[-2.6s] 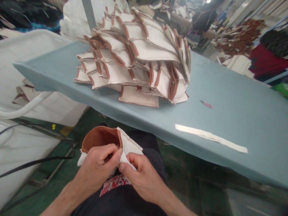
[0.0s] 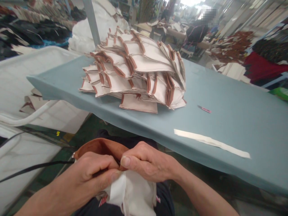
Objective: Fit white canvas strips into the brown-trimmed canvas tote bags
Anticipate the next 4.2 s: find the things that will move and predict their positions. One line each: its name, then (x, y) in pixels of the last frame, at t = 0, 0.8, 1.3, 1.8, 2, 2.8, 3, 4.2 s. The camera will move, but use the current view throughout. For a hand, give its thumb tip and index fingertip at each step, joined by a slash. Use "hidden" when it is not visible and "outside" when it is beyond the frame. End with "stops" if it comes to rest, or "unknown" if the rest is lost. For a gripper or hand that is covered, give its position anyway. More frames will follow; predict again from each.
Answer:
white canvas bag with brown lining: (126, 177) (121, 175) (121, 175) (117, 169) (115, 166) (125, 169) (122, 166) (118, 157)
white canvas strip: (118, 191) (116, 197) (114, 192) (121, 196) (125, 200) (136, 202) (128, 178) (124, 176)
left hand: (117, 169)/(104, 187) (114, 172)/(96, 186) (116, 174)/(103, 187) (113, 173)/(104, 192) (122, 180)/(110, 195) (136, 177)/(121, 187) (131, 152)/(117, 163) (115, 157)/(110, 175)
right hand: (119, 159)/(142, 166) (106, 180)/(130, 177) (117, 170)/(125, 180) (115, 174)/(124, 176) (121, 183)/(127, 176) (136, 170)/(137, 169) (139, 148)/(137, 147) (122, 180)/(124, 184)

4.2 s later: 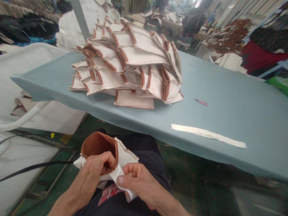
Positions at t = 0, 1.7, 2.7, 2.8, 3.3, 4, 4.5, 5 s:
white canvas bag with brown lining: (112, 157) (113, 150) (121, 168) (122, 168) (127, 167) (128, 177) (131, 177) (135, 179)
white canvas strip: (119, 176) (119, 184) (122, 138) (123, 136) (123, 141) (143, 147) (138, 166) (140, 154)
left hand: (109, 157)/(105, 176) (118, 152)/(115, 160) unknown
right hand: (115, 182)/(120, 184) (120, 180)/(128, 193) (120, 139)/(121, 147) (122, 137)/(122, 144) (119, 141)/(121, 148) (137, 130)/(140, 140) (131, 137)/(134, 147) (132, 125)/(131, 136)

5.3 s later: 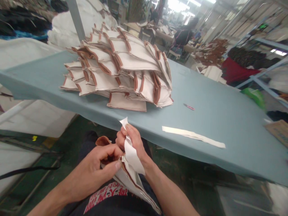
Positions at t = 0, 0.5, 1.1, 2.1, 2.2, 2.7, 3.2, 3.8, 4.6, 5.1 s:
white canvas bag with brown lining: (125, 175) (123, 175) (108, 165) (107, 170) (107, 171) (106, 173) (108, 171) (108, 171) (103, 160) (105, 160)
white canvas strip: (130, 151) (126, 151) (121, 156) (117, 162) (117, 162) (115, 163) (115, 162) (115, 161) (110, 157) (109, 160)
left hand: (120, 161)/(119, 171) (115, 158)/(106, 174) (111, 149)/(110, 162) (110, 155)/(103, 176) (109, 155)/(103, 175) (110, 156)/(101, 176) (109, 164)/(109, 174) (108, 164)/(111, 171) (106, 155)/(101, 165) (108, 153)/(98, 162)
right hand: (126, 124)/(124, 135) (124, 125)/(121, 142) (115, 154)/(128, 165) (113, 163)/(128, 172) (113, 162)/(128, 172) (112, 164)/(123, 173) (113, 161)/(124, 170) (112, 161)/(121, 170) (107, 159)/(113, 168) (102, 160)/(109, 168)

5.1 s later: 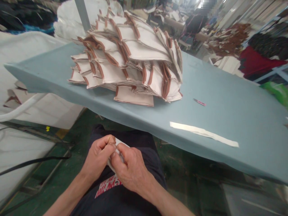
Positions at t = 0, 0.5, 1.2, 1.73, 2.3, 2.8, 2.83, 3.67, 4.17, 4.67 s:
white canvas bag with brown lining: (113, 153) (112, 155) (112, 152) (107, 149) (116, 152) (122, 146) (122, 146) (115, 159) (113, 162) (115, 159)
white canvas strip: (117, 152) (119, 153) (119, 152) (122, 150) (127, 175) (123, 175) (123, 176) (119, 178) (120, 179) (118, 181)
left hand: (116, 146)/(106, 154) (116, 147)/(109, 155) (115, 145)/(114, 153) (114, 130)/(111, 137) (122, 151)/(117, 162) (118, 150)/(112, 162) (117, 151)/(112, 162) (112, 149)/(115, 155) (114, 151)/(111, 157) (111, 152)/(108, 160)
right hand: (110, 153)/(117, 161) (114, 155)/(121, 163) (117, 153)/(124, 163) (128, 177)/(125, 186) (119, 172)/(121, 130) (111, 166)/(135, 154) (110, 166)/(135, 154) (119, 154)/(130, 155) (118, 154)/(126, 156) (116, 155)/(127, 156)

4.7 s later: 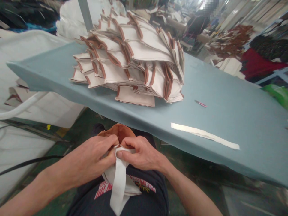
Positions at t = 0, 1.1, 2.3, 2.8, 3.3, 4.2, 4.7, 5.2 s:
white canvas bag with brown lining: (116, 159) (119, 157) (120, 157) (120, 157) (119, 159) (109, 167) (102, 175) (91, 170)
white canvas strip: (119, 181) (116, 186) (117, 186) (116, 187) (118, 190) (114, 189) (111, 191) (98, 185)
left hand: (112, 152)/(109, 161) (117, 155)/(115, 165) (117, 155)/(117, 163) unknown
right hand: (117, 155)/(128, 156) (120, 153)/(136, 163) (122, 157)/(131, 166) (122, 159)/(132, 165) (117, 161)/(132, 168) (115, 166)/(128, 171) (116, 168)/(125, 176) (102, 166)/(111, 176)

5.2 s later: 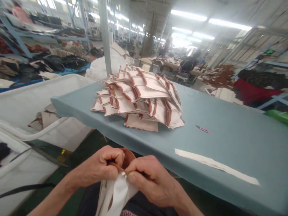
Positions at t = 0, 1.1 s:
white canvas strip: (119, 196) (125, 188)
left hand: (121, 175)/(107, 170) (137, 163)/(113, 169)
right hand: (124, 178)/(127, 190) (129, 167)/(136, 179)

